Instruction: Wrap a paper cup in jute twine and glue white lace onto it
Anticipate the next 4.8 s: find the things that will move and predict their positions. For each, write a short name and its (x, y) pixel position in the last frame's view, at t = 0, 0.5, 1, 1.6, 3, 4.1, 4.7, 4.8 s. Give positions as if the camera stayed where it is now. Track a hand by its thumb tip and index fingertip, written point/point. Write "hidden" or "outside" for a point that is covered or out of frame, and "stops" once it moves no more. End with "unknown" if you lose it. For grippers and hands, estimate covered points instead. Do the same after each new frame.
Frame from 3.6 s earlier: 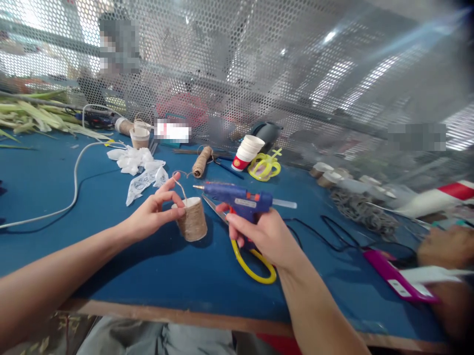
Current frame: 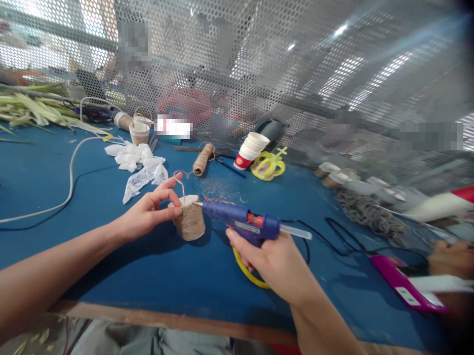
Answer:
twine-wrapped paper cup: (190, 219) (190, 219) (189, 220) (190, 220) (186, 225) (190, 229) (189, 237) (189, 238)
blue hot glue gun: (244, 220) (244, 216) (240, 224) (245, 213) (232, 191) stops
right hand: (227, 230)/(234, 247) (229, 226)/(237, 242) (223, 236)/(233, 253) (229, 223)/(244, 244) (180, 181)/(181, 196) (209, 197)/(211, 199) (206, 201)/(212, 206) (206, 203)/(213, 208)

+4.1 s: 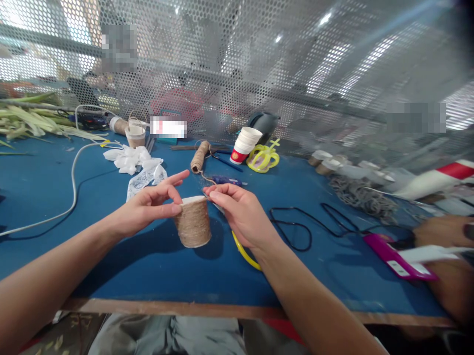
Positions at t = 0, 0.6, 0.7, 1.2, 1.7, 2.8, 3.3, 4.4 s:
left hand: (183, 208)/(179, 211) (181, 210)/(178, 213) (181, 209)/(178, 212) (180, 205)/(180, 205) (193, 220)/(188, 215) (190, 214)/(185, 216) (191, 211)/(187, 216) (153, 162)/(146, 187)
right hand: (209, 192)/(211, 194) (206, 196)/(212, 200) (206, 197)/(213, 201) (207, 200)/(215, 203) (196, 207)/(203, 210) stops

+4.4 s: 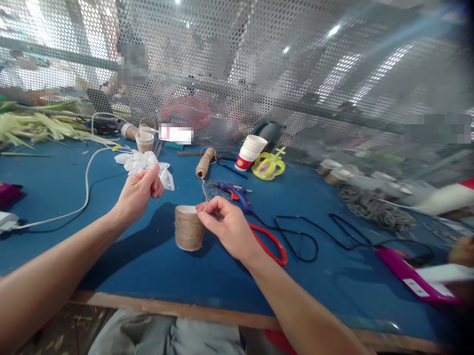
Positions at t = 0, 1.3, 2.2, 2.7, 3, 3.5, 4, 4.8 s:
twine-wrapped paper cup: (190, 228) (190, 231) (199, 232) (197, 220) (192, 213) stops
blue hot glue gun: (234, 191) (234, 191) (234, 191) (234, 190) (237, 185) (237, 210) stops
left hand: (161, 166)/(154, 189) (195, 218)/(190, 222) (195, 214)/(191, 219) (193, 211)/(189, 214) (188, 204)/(184, 208) stops
right hand: (198, 212)/(208, 216) (199, 213)/(207, 218) (217, 185)/(213, 191) (233, 191)/(233, 188) (237, 192)/(238, 189) (223, 222)/(225, 233) (222, 223)/(227, 240) (225, 221)/(230, 238)

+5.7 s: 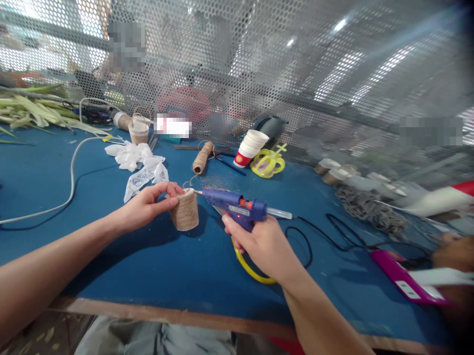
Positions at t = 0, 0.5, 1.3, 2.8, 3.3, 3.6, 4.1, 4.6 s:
twine-wrapped paper cup: (184, 210) (184, 211) (184, 211) (185, 212) (184, 212) (187, 213) (184, 225) (179, 240)
blue hot glue gun: (237, 206) (237, 209) (237, 208) (239, 210) (238, 204) (250, 187) (237, 192) (237, 196)
left hand: (183, 198)/(174, 203) (181, 198)/(173, 205) (181, 198)/(173, 205) (181, 200)/(173, 205) (182, 200)/(174, 205) (175, 197)/(172, 202) (171, 207)/(167, 209) (174, 223)/(168, 227)
right hand: (225, 215)/(227, 227) (222, 219)/(232, 242) (224, 218)/(232, 241) (222, 221)/(231, 242) (224, 213)/(230, 230) (237, 198)/(238, 202) (233, 192)/(243, 201) (177, 179)/(184, 199)

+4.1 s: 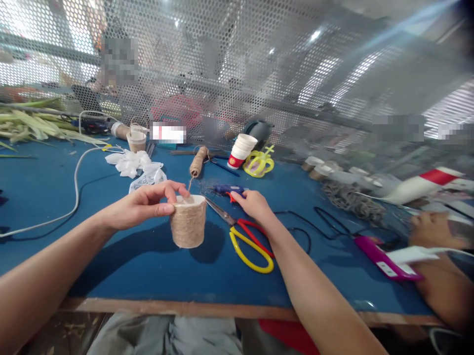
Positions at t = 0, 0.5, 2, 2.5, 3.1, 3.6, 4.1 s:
twine-wrapped paper cup: (188, 222) (184, 235) (177, 236) (179, 235) (183, 213) (183, 216) (186, 226)
left hand: (176, 206)/(172, 210) (179, 221)/(173, 226) (178, 216)/(175, 220) (177, 214)/(177, 214) (198, 227)/(194, 209) (197, 225)/(194, 208) (191, 224)/(192, 206)
right hand: (229, 192)/(238, 200) (178, 183)/(185, 200) (199, 219)/(204, 227) (200, 224)/(196, 227) (201, 213)/(194, 217) (201, 214)/(193, 208) (199, 219)/(195, 226)

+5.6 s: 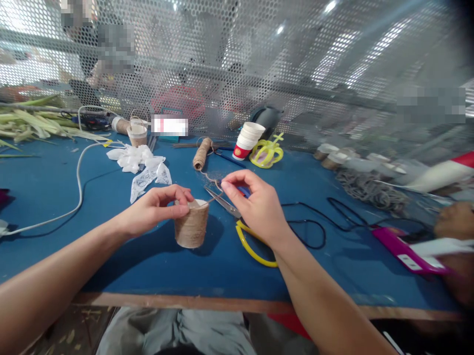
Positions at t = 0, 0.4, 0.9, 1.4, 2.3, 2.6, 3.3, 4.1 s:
twine-wrapped paper cup: (191, 224) (191, 213) (183, 205) (184, 203) stops
blue hot glue gun: (237, 189) (237, 189) (246, 166) (235, 193) (232, 199) (233, 199) (236, 196) (244, 195)
left hand: (191, 208)/(184, 212) (187, 197)/(180, 199) (180, 195)/(175, 198) (181, 189)/(176, 196) (184, 193)/(178, 198) (184, 192)/(177, 198) (182, 192)/(175, 197) (181, 190)/(173, 196)
right hand: (226, 182)/(223, 183) (242, 179)/(241, 180) (245, 185)/(246, 175) (223, 209)/(223, 217) (221, 213)/(228, 229) (220, 215)/(229, 232) (223, 209)/(227, 224) (228, 209)/(239, 228)

